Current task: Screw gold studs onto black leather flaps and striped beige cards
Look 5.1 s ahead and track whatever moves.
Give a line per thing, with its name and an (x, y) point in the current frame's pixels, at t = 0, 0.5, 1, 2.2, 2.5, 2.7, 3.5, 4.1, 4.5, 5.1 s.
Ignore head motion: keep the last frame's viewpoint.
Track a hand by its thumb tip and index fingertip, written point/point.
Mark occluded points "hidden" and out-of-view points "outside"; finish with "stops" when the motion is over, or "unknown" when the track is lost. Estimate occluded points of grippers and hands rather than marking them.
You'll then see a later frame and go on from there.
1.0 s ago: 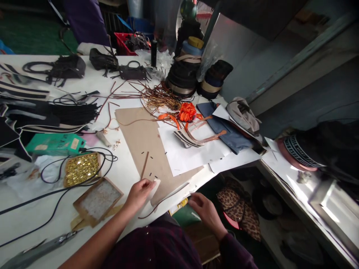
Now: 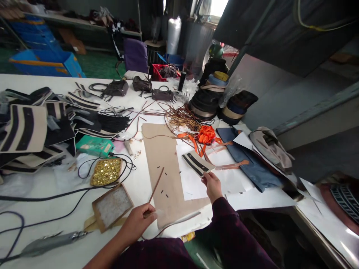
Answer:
striped beige card with studs: (197, 164) (152, 193) (152, 199) (148, 193) (154, 187) (156, 189) (157, 190) (159, 191) (151, 187) (155, 182)
left hand: (157, 214)/(154, 218) (152, 221)/(153, 218) (158, 225)/(157, 225) (152, 211)/(153, 212) (155, 205)/(155, 206) (159, 202)/(159, 203) (161, 203)/(161, 205) (159, 206)/(159, 209) (156, 211)/(157, 208) (153, 209)/(157, 205)
right hand: (203, 172)/(205, 174) (169, 201)/(170, 200) (165, 224)/(163, 223) (165, 197)/(165, 201) (168, 200)/(168, 204) (169, 201)/(170, 205) (170, 200)/(172, 203) (173, 198)/(180, 192) (160, 205)/(159, 198) (157, 205)/(156, 207)

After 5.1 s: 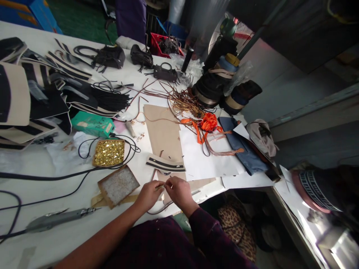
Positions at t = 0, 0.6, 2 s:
left hand: (164, 189)/(167, 185) (162, 186)/(165, 187) (153, 162)/(153, 164)
right hand: (168, 185)/(167, 187) (166, 185)/(165, 186) (154, 161)/(155, 162)

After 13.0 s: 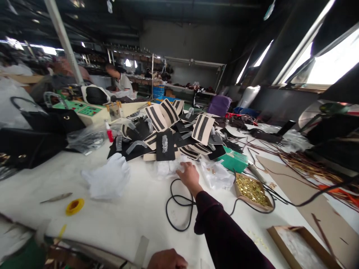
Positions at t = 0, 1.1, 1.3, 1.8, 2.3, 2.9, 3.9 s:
white tissue wrapper: hidden hidden hidden hidden hidden (183, 173) (139, 215)
left hand: outside outside outside outside outside outside (137, 215)/(138, 205)
right hand: (178, 171)/(181, 163) (172, 175)/(171, 172) (167, 175)/(168, 173) (170, 172)/(169, 173) (169, 176)/(168, 172) (184, 172)/(184, 171) (146, 203)/(146, 207)

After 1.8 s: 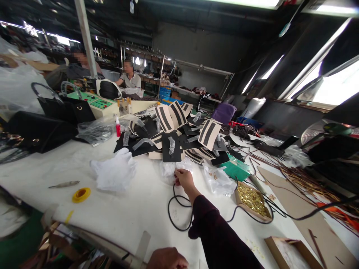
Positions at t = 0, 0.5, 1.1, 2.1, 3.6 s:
white tissue wrapper: hidden hidden (190, 175) (146, 210) (159, 162)
left hand: outside outside outside (145, 209)/(145, 200) (147, 182)/(143, 171)
right hand: (175, 172)/(174, 173) (174, 176)/(173, 172) (191, 174)/(190, 173) (154, 199)/(153, 203) (174, 143)/(175, 148)

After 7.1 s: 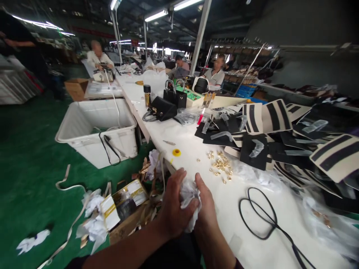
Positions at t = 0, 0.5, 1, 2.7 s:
white tissue wrapper: (189, 199) (177, 190) (177, 196) hidden
right hand: (198, 174)/(189, 183) (163, 203)/(161, 198) (189, 188)/(171, 183) (194, 209)/(190, 204)

